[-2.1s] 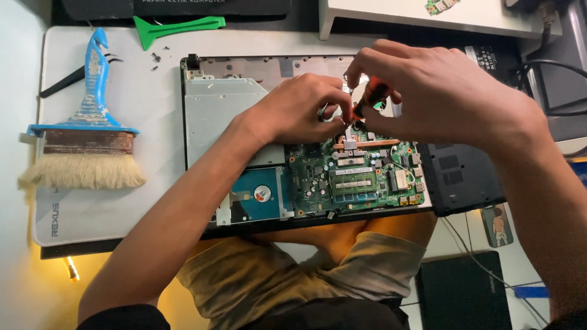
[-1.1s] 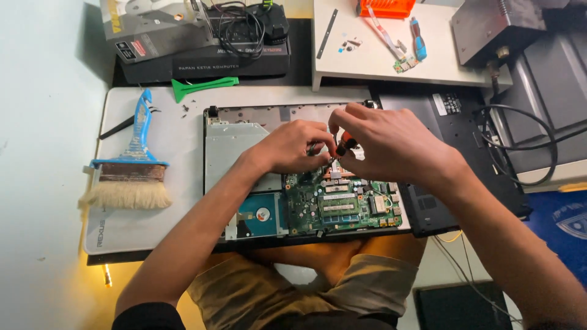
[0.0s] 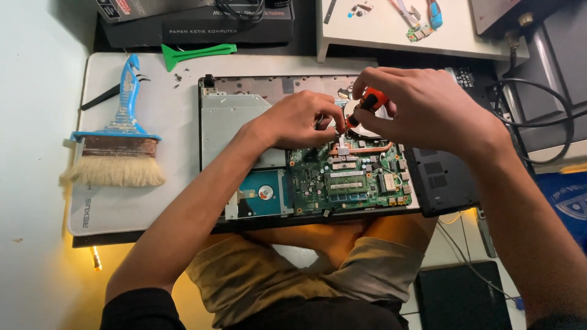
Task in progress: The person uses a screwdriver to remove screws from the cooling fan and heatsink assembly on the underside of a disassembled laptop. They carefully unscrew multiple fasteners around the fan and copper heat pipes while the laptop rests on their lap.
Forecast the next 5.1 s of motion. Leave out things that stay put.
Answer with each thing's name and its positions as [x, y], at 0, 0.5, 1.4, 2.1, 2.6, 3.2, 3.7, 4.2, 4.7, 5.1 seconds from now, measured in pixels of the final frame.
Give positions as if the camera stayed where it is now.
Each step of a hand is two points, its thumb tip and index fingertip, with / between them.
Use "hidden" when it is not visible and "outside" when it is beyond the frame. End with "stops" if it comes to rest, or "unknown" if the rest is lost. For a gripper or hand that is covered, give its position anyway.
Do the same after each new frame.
orange and black screwdriver: [365, 105] [361, 132] [354, 139] [345, 142] [345, 139] [343, 139] [343, 137] [340, 137] [344, 133] [346, 133]
left hand: [338, 133]/[339, 135] [335, 158]/[342, 143] [328, 162]/[341, 143] [330, 162]/[329, 141] [327, 160]/[341, 138] [332, 154]/[333, 139] [333, 154]/[328, 138] [332, 158]/[332, 141] [333, 156]/[332, 145] [334, 157]/[337, 144]
right hand: [357, 115]/[358, 97] [352, 140]/[355, 125] [346, 148]/[352, 131] [328, 149]/[339, 145] [319, 156]/[337, 125] [334, 152]/[333, 129] [324, 153]/[336, 126] [336, 153]/[338, 126] [323, 149]/[350, 125] [330, 141]/[345, 125]

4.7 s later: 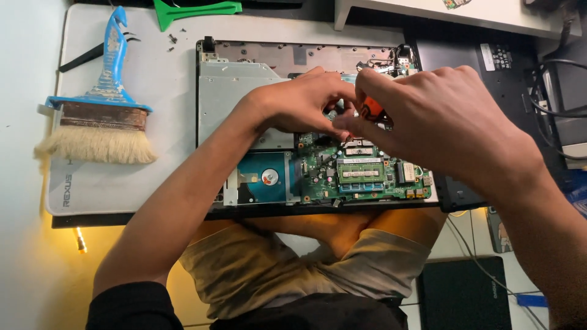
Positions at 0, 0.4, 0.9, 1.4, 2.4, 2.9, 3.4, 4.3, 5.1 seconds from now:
orange and black screwdriver: [368, 112] [371, 112] [370, 120] [375, 115] [392, 117] [415, 115] [403, 129] [411, 115] [412, 114]
left hand: [350, 139]/[350, 126] [351, 140]/[355, 125] [352, 138]/[350, 123] [353, 139]/[349, 124] [351, 140]/[364, 125] stops
right hand: [342, 130]/[376, 102] [351, 120]/[370, 102] [348, 137]/[364, 105] [354, 123]/[370, 101] [387, 128]/[384, 107] [406, 119]/[413, 108] [394, 140]/[391, 122] [395, 124]/[406, 101] [386, 132]/[403, 98]

